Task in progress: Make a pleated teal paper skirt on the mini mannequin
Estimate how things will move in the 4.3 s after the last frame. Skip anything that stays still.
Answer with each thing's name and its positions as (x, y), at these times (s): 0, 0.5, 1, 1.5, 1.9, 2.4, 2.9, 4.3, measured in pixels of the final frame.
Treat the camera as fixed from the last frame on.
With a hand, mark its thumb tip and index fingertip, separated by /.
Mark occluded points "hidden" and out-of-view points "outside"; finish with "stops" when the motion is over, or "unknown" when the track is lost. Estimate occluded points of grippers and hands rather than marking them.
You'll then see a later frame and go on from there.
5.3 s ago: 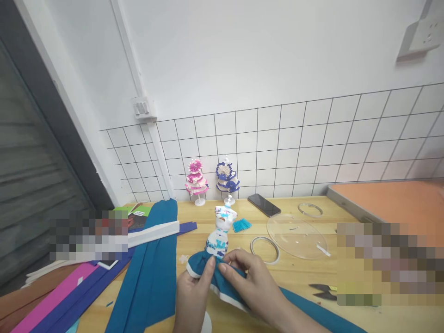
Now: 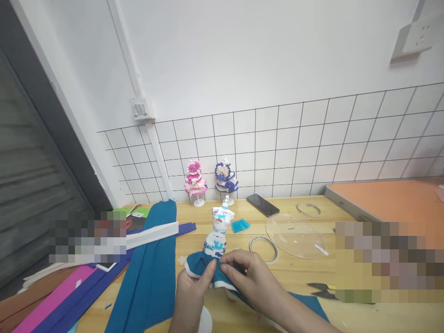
teal paper skirt strip with white trim: (220, 275) (221, 274) (221, 273) (221, 273) (214, 269) (219, 270) (223, 284) (222, 281)
left hand: (216, 260)/(216, 259) (218, 261)/(216, 258) (218, 260)/(217, 255) (217, 260)/(214, 254) (213, 257)/(212, 258) (212, 258)/(210, 256) (214, 261)/(215, 249) (216, 260)/(218, 254)
right hand: (223, 265)/(216, 267) (224, 261)/(222, 268) (223, 261)/(224, 267) (225, 261)/(223, 266) (222, 280)/(215, 280) (215, 301)/(214, 302) (220, 264)/(222, 271) (222, 263)/(222, 272)

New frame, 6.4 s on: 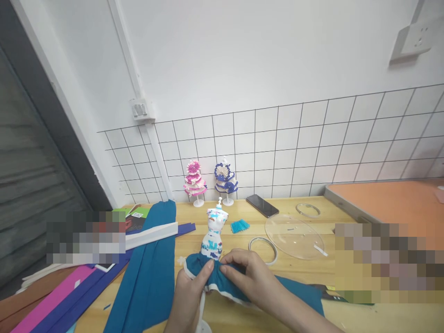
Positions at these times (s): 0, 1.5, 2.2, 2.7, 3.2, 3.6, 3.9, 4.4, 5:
mini mannequin with white stand: (212, 241) (216, 243) (211, 243) (195, 236) (189, 238) (184, 238) (199, 242) (220, 254) (219, 249)
teal paper skirt strip with white trim: (220, 278) (221, 278) (227, 274) (224, 260) (214, 255) (217, 259) (217, 272) (220, 295) (222, 289)
left hand: (214, 258)/(214, 258) (218, 260)/(218, 259) (214, 257)/(214, 257) (199, 251)/(195, 259) (192, 247)/(192, 255) (188, 248)/(187, 254) (202, 259)/(201, 260) (217, 276)/(220, 270) (222, 268)/(224, 262)
right hand: (223, 266)/(218, 271) (223, 263)/(225, 268) (228, 255)/(229, 265) (240, 255)/(236, 244) (224, 266)/(227, 278) (236, 302)/(228, 306) (257, 298)/(248, 258) (224, 285)/(228, 286) (227, 275)/(228, 282)

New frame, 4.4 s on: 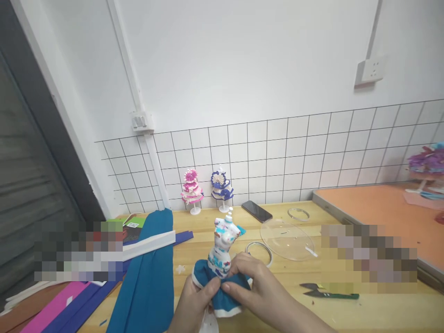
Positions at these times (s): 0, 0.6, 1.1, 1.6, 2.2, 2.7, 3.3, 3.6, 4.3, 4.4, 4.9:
teal paper skirt strip with white trim: (221, 294) (223, 289) (222, 294) (222, 293) (222, 295) (224, 296) (225, 294) (225, 293) (227, 293) (227, 292) (225, 284)
left hand: (218, 276)/(221, 272) (223, 269)/(224, 264) (221, 277)/(222, 268) (220, 273)/(219, 270) (221, 278)/(223, 264) (222, 279)/(224, 264) (224, 276)/(226, 265) (226, 273)/(227, 265) (229, 277)/(228, 269) (225, 273)/(226, 268) (220, 270)/(222, 270)
right hand: (225, 285)/(228, 286) (227, 276)/(229, 283) (228, 287)/(229, 297) (228, 281)/(221, 291) (229, 282)/(225, 289) (229, 279)/(226, 284) (229, 276)/(229, 280) (228, 276)/(230, 280) (231, 278)/(236, 274) (231, 278)/(236, 271) (231, 273)/(237, 265)

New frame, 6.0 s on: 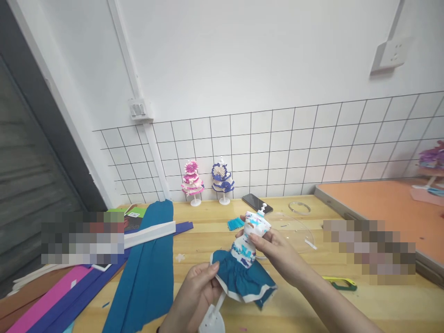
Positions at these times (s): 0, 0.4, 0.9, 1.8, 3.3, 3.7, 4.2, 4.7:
mini mannequin with white stand: (246, 246) (246, 244) (249, 239) (248, 243) (227, 246) (224, 242) (227, 240) (229, 241)
teal paper skirt strip with white trim: (242, 277) (243, 275) (246, 268) (241, 271) (221, 278) (219, 275) (219, 269) (218, 271)
left hand: (222, 263)/(229, 271) (220, 262)/(223, 262) (218, 259)/(215, 255) (225, 273)/(237, 257) (226, 266)/(224, 257) (228, 271)/(223, 257) (232, 275)/(227, 257) (234, 273)/(229, 256)
right hand: (250, 233)/(242, 233) (249, 230)/(244, 236) (252, 223)/(248, 226) (250, 228)/(251, 229) (229, 276)/(230, 270) (227, 276)/(236, 270) (223, 265)/(227, 276) (222, 269)/(225, 273)

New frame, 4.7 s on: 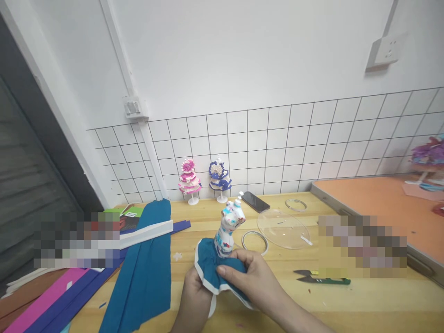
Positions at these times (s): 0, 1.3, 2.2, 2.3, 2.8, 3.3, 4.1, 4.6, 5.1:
mini mannequin with white stand: (225, 240) (224, 235) (214, 239) (214, 238) (215, 239) (217, 239) stops
teal paper skirt strip with white trim: (214, 269) (217, 262) (219, 274) (219, 274) (217, 276) (218, 277) (223, 276) stops
right hand: (218, 267)/(221, 271) (221, 259)/(225, 265) (221, 264)/(220, 272) (221, 264)/(218, 272) (222, 267)/(216, 269) (221, 267)/(216, 268) (223, 261)/(224, 266) stops

